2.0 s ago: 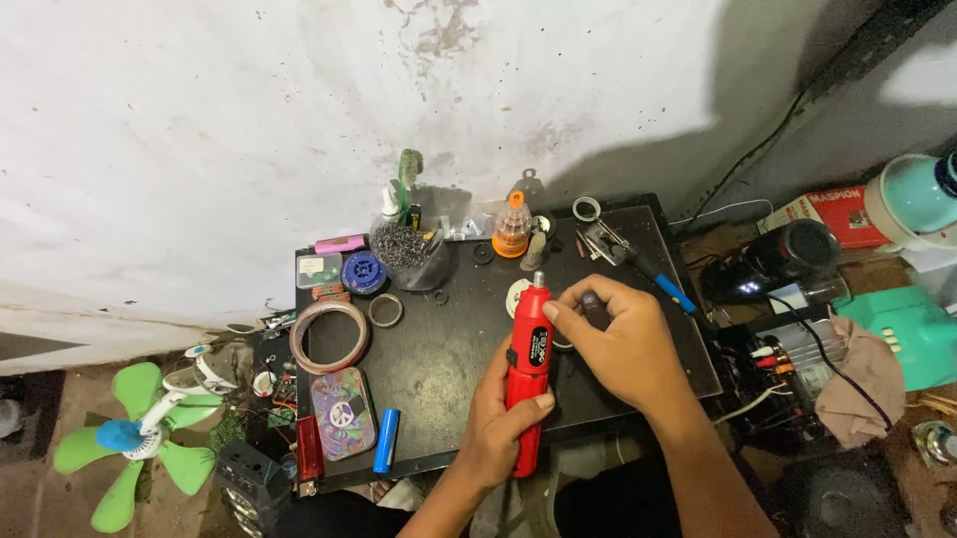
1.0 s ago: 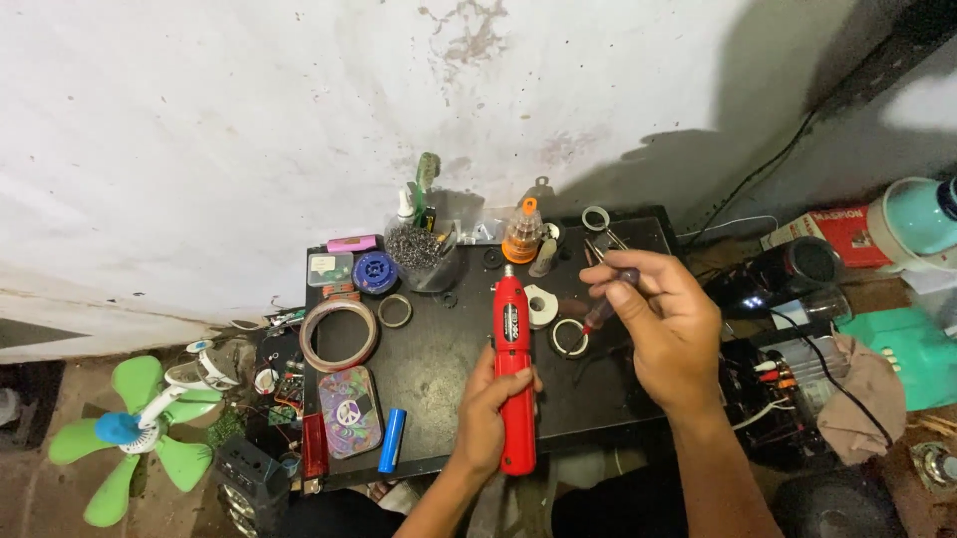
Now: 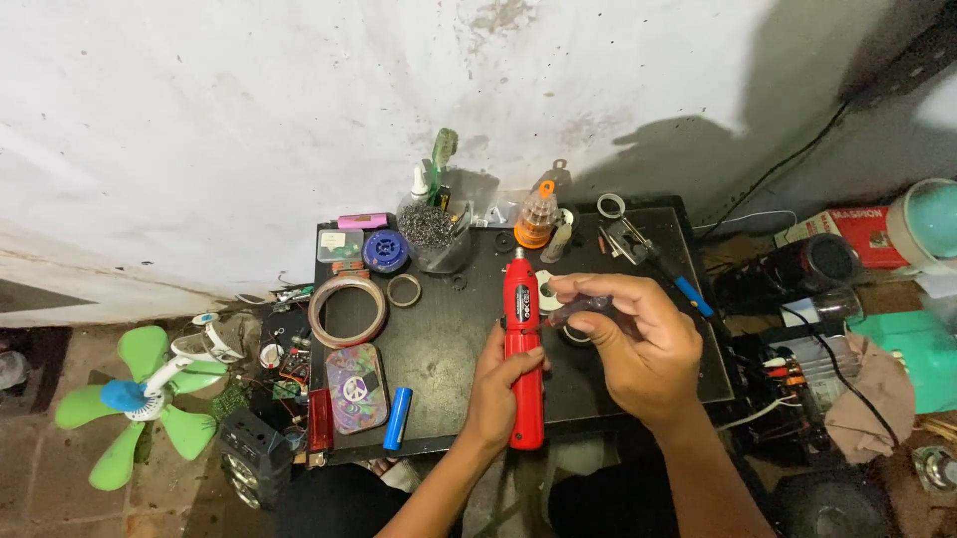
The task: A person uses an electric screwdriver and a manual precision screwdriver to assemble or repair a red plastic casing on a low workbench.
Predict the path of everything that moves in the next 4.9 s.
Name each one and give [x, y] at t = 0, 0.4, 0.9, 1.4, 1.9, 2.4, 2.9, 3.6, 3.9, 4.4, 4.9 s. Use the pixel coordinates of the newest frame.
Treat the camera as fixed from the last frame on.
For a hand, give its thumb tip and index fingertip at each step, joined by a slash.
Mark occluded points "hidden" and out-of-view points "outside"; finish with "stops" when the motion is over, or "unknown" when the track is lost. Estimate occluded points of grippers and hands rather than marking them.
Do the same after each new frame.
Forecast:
precision screwdriver with dark and red handle: [565, 314] [559, 322] [560, 321] [555, 322] [563, 326] stops
left hand: [538, 352]/[539, 322] [536, 347]/[533, 316] [530, 343]/[526, 307] [528, 345]/[525, 316] [531, 347]/[525, 313] [531, 347]/[529, 316] [529, 345]/[528, 312] [531, 347]/[527, 312] [531, 346]/[531, 320] [532, 347]/[527, 314] [529, 347]/[524, 310]
right hand: [576, 310]/[578, 287] [554, 332]/[557, 308] [543, 329]/[547, 286] [553, 321]/[562, 318] [553, 318]/[570, 315] [553, 322]/[558, 322] [552, 336]/[545, 326] [558, 331]/[564, 320] [553, 323]/[568, 314] [557, 327]/[563, 319] [549, 322]/[566, 320]

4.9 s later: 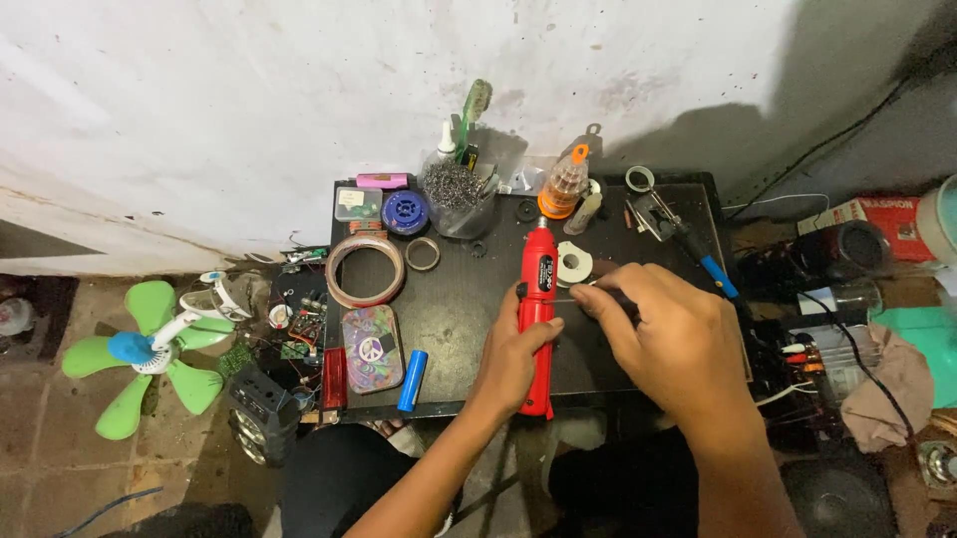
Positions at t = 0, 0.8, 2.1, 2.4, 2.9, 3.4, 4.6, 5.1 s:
red electric rotary tool: [538, 317] [531, 315] [523, 308] [524, 309] [515, 304] stops
left hand: [555, 319]/[548, 282] [548, 315]/[541, 277] [553, 311]/[524, 270] [549, 310]/[519, 271] [544, 305]/[509, 266] [538, 308]/[501, 266] stops
right hand: [583, 292]/[600, 291] [590, 293]/[591, 273] [575, 277]/[583, 283] [574, 278]/[585, 278] [571, 276]/[577, 276] [571, 285]/[587, 283] [571, 294]/[576, 291] [568, 311]/[572, 290]

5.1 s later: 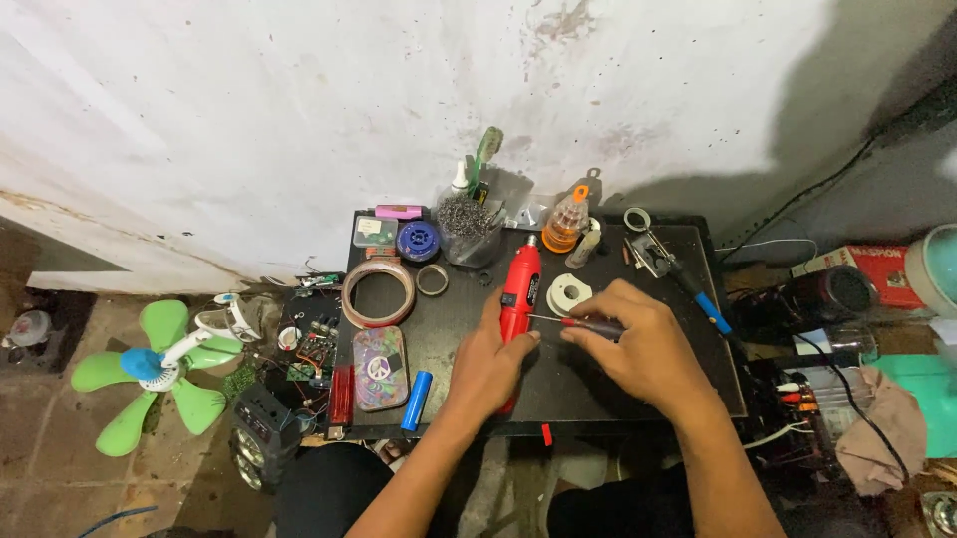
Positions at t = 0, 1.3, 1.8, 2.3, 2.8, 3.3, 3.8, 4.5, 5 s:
red electric rotary tool: [516, 324] [523, 330] [525, 330] [524, 331] [528, 334] [526, 329] [522, 337] [516, 355] [515, 362]
precision screwdriver with dark and red handle: [577, 323] [581, 333] [582, 333] [583, 331] [587, 333] [597, 336] [609, 298] [593, 315] [588, 314]
left hand: [540, 334]/[506, 292] [545, 343]/[515, 297] [549, 344]/[520, 297] [548, 345]/[517, 297] [552, 346]/[521, 301] [547, 337]/[521, 302] [531, 319]/[535, 310] [531, 304]/[524, 302] [533, 307]/[517, 301]
right hand: [566, 335]/[571, 315] [572, 335]/[575, 336] [577, 344]/[577, 326] [573, 336]/[572, 331] [578, 340]/[580, 331] [600, 348]/[596, 336] [597, 302]/[597, 286] [589, 322]/[583, 307] [583, 325]/[580, 305]

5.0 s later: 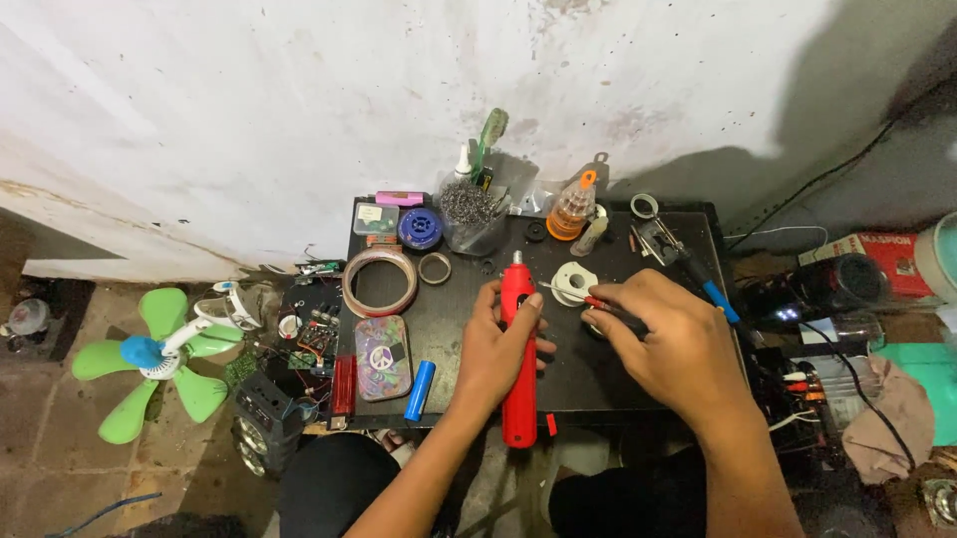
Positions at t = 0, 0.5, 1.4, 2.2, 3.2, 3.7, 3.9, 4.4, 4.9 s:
precision screwdriver with dark and red handle: [597, 303] [591, 306] [599, 308] [605, 314] stops
left hand: [539, 296]/[522, 289] [538, 296]/[519, 288] [549, 304]/[524, 287] [552, 314]/[525, 291] [556, 316]/[528, 289] stops
right hand: [591, 314]/[588, 293] [585, 314]/[579, 297] [597, 316]/[596, 303] [606, 328]/[606, 310] [608, 326]/[603, 313] [610, 319]/[606, 316] [606, 321]/[602, 312] [610, 337]/[609, 316] [610, 316]/[606, 317]

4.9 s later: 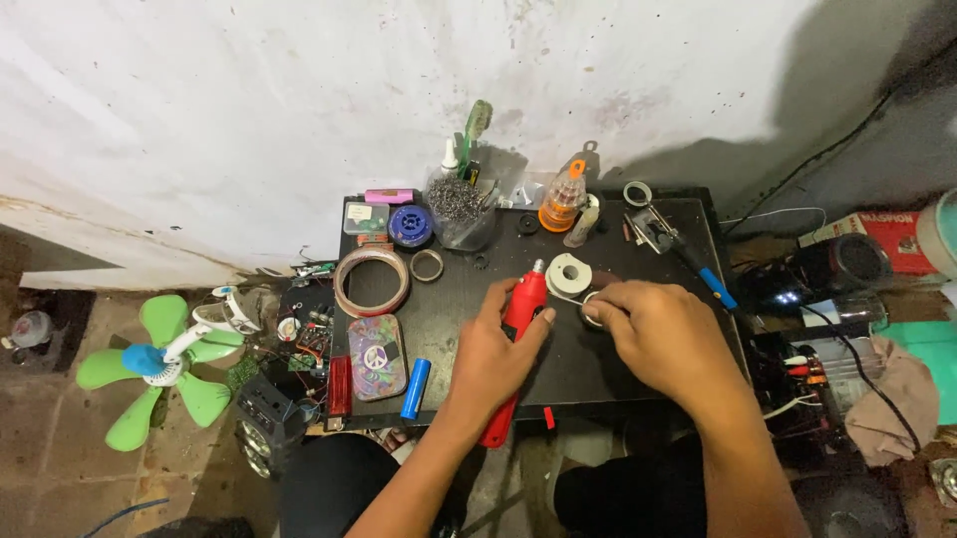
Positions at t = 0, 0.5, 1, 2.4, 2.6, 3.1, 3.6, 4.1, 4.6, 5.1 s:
right hand: [600, 307]/[597, 309] [588, 302]/[581, 309] [586, 318]/[582, 302] [589, 316]/[584, 307] [586, 315]/[583, 307] [585, 317]/[589, 311] [588, 312]/[580, 316] [590, 324]/[588, 308] [587, 307]/[581, 316] [584, 324]/[586, 309]

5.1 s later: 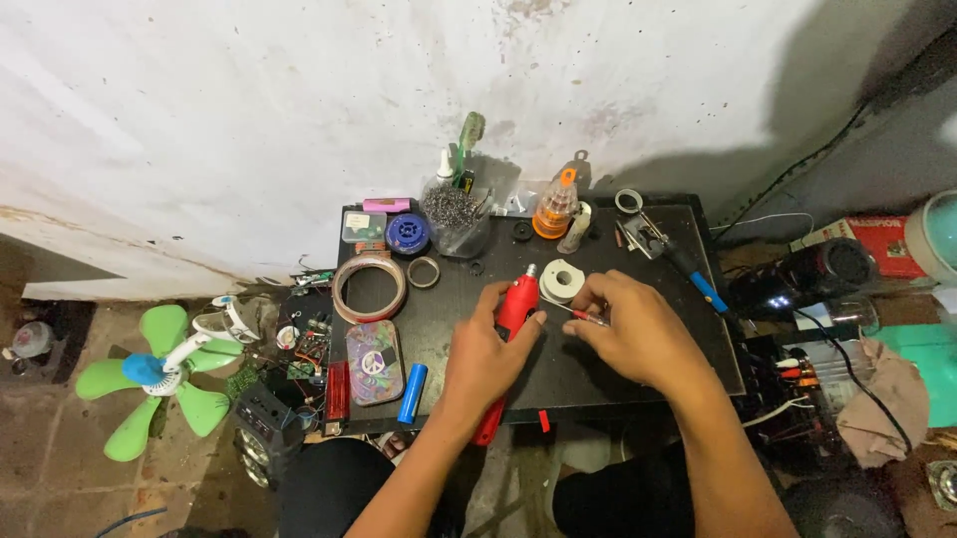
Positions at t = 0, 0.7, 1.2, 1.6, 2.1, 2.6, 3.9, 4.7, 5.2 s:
red electric rotary tool: [507, 354] [507, 355] [505, 355] [503, 354] [505, 356] [488, 323] [456, 263] [442, 262] [445, 263]
precision screwdriver with dark and red handle: [585, 317] [585, 316] [583, 316] [581, 316] [583, 316] [557, 316] [533, 325] [525, 345] [525, 349]
left hand: [543, 318]/[511, 291] [543, 319]/[510, 292] [542, 318]/[511, 290] [541, 317]/[510, 290] [542, 320]/[511, 292] [491, 268]/[483, 263] [467, 260]/[478, 254] [447, 255]/[464, 248] [453, 257]/[466, 256]
right hand: [576, 327]/[578, 313] [578, 329]/[573, 312] [575, 324]/[568, 311] [570, 323]/[565, 308] [573, 325]/[566, 313] [528, 346]/[540, 326] [512, 342]/[499, 318] [523, 357]/[507, 344] [524, 360]/[510, 349]

